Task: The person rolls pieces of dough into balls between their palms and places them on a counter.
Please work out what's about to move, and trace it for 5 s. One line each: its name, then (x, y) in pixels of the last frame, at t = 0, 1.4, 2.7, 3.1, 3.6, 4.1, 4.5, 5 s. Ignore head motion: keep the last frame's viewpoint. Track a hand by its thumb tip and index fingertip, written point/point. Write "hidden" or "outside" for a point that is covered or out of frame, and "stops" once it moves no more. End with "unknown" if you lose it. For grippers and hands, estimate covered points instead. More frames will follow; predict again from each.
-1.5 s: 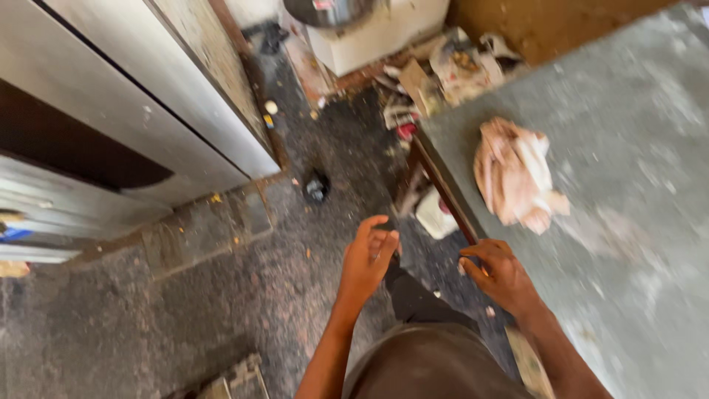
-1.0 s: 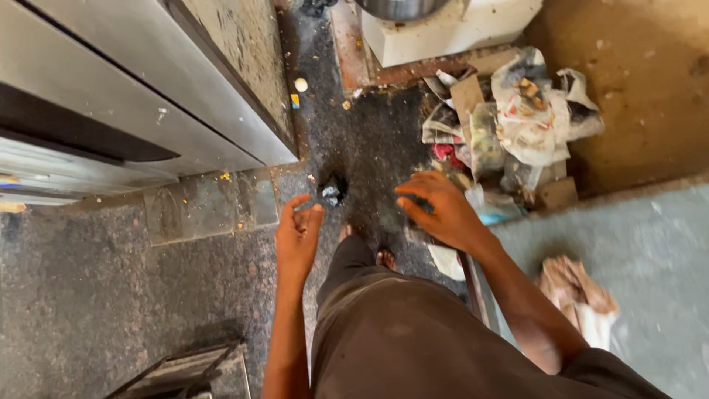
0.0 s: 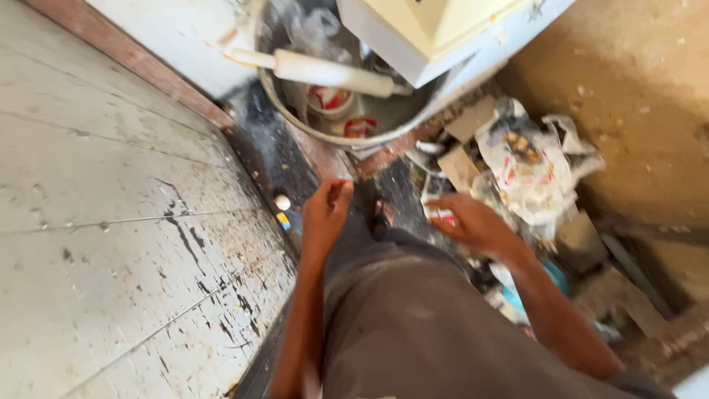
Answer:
left hand: (349, 184)/(346, 181) (462, 266)/(449, 269) outside outside outside outside outside outside
right hand: (431, 220)/(428, 203) outside/(480, 390) outside outside outside outside outside outside

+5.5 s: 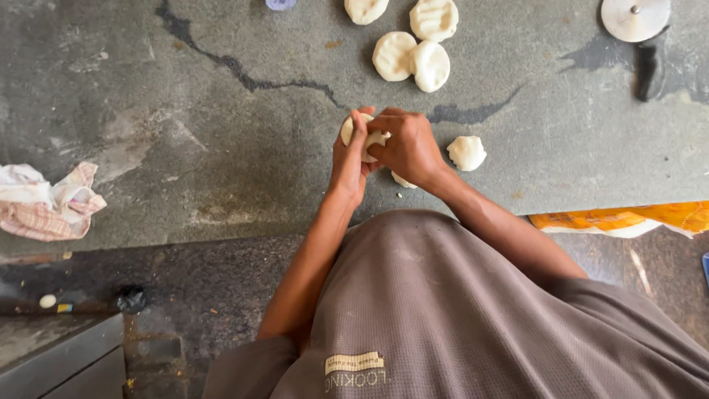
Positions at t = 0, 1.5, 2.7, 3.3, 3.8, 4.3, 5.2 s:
dough piece: (361, 135) (256, 114) (271, 103) stops
dough piece: (394, 55) (394, 55) (367, 137) (363, 135) (318, 87) stops
dough piece: (431, 65) (431, 65) (431, 65) (431, 65) (431, 65) (436, 52) (392, 100)
left hand: (353, 117)/(371, 112) (321, 107)/(299, 85) (341, 116)/(367, 119) (342, 104)/(356, 118) (402, 88)/(378, 58) (441, 46)/(433, 43) (406, 84)/(396, 91)
right hand: (372, 150)/(363, 126) (440, 119)/(431, 110) (366, 158)/(359, 137) (421, 264)/(388, 245) (484, 110)/(504, 96) (468, 90)/(473, 70) (421, 161)/(411, 149)

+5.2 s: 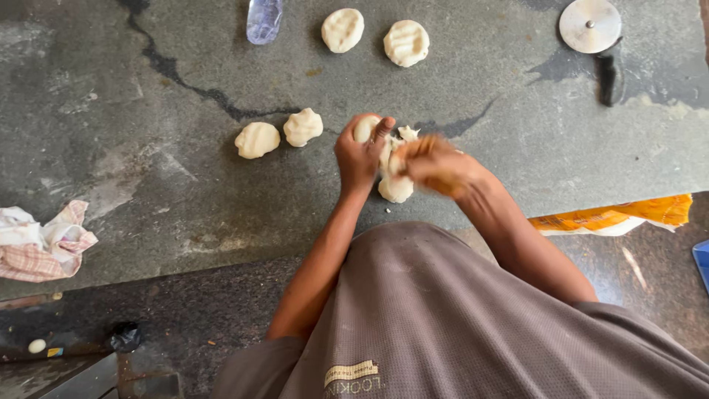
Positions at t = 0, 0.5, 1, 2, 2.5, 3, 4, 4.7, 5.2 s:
dough piece: (371, 133) (335, 75) stops
dough piece: (342, 30) (342, 30) (375, 31) (364, 98) (324, 42) (326, 36) stops
dough piece: (407, 43) (407, 43) (407, 43) (407, 43) (407, 43) (410, 49) (396, 107) (386, 115) (364, 134)
ragged dough scrap: hidden hidden hidden (415, 184) (426, 94) stops
left hand: (383, 117)/(374, 123) (357, 81)/(332, 67) (390, 32)/(383, 18) (371, 70)/(371, 96) (349, 34)/(322, 16) (427, 68)/(415, 36) (381, 90)/(412, 91) (384, 99)/(401, 99) (371, 103)/(379, 123)
right hand: (402, 186)/(393, 176) (449, 113)/(465, 89) (462, 102)/(463, 94) (426, 192)/(406, 178) (478, 119)/(483, 113) (496, 90)/(498, 88) (398, 128)/(397, 106) (395, 125)/(395, 106) (386, 141)/(382, 135)

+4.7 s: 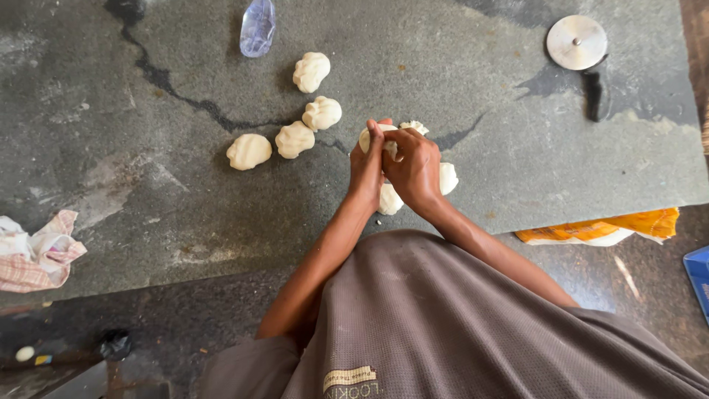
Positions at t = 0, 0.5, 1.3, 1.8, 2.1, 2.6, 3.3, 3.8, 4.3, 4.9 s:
dough piece: (377, 140) (353, 160) (360, 58) stops
small dough ball: (389, 199) (389, 199) (389, 199) (389, 199) (379, 166) (360, 158) (347, 176) (332, 175) stops
small dough ball: (445, 177) (445, 177) (445, 177) (445, 177) (445, 177) (445, 177) (445, 177) (448, 161) (442, 170) (411, 120)
small clump of dough scraps: (393, 145) (393, 145) (393, 145) (393, 145) (393, 145) (393, 145) (400, 147) (477, 143) (466, 134) hidden
ragged dough scrap: hidden hidden (487, 94) (420, 157) (421, 155) hidden hidden hidden hidden hidden
left hand: (373, 126)/(391, 125) (360, 129)/(369, 147) (394, 151)/(391, 126) (405, 195)/(396, 153) (385, 161)/(387, 152) (366, 141)/(371, 137) (375, 195)/(360, 168) (456, 178)/(450, 147) (445, 186)/(443, 156) (420, 119)/(401, 99)
right hand: (384, 152)/(383, 134) (376, 167)/(372, 160) (502, 92)/(497, 73) (430, 149)/(424, 148) (430, 157)/(427, 150) (384, 161)/(381, 147) (400, 156)/(395, 149) (497, 140)/(484, 132) (479, 133)/(470, 125) (442, 94)/(427, 97)

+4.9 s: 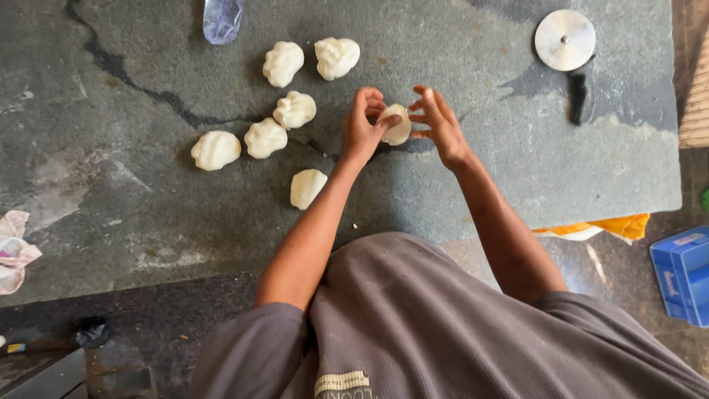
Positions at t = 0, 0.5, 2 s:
small dough ball: (394, 124) (402, 127) (366, 130)
left hand: (404, 120)/(383, 97) (404, 111)/(390, 96) (240, 192)/(235, 194)
right hand: (429, 96)/(412, 93) (409, 105)/(408, 98) (355, 129)/(354, 120)

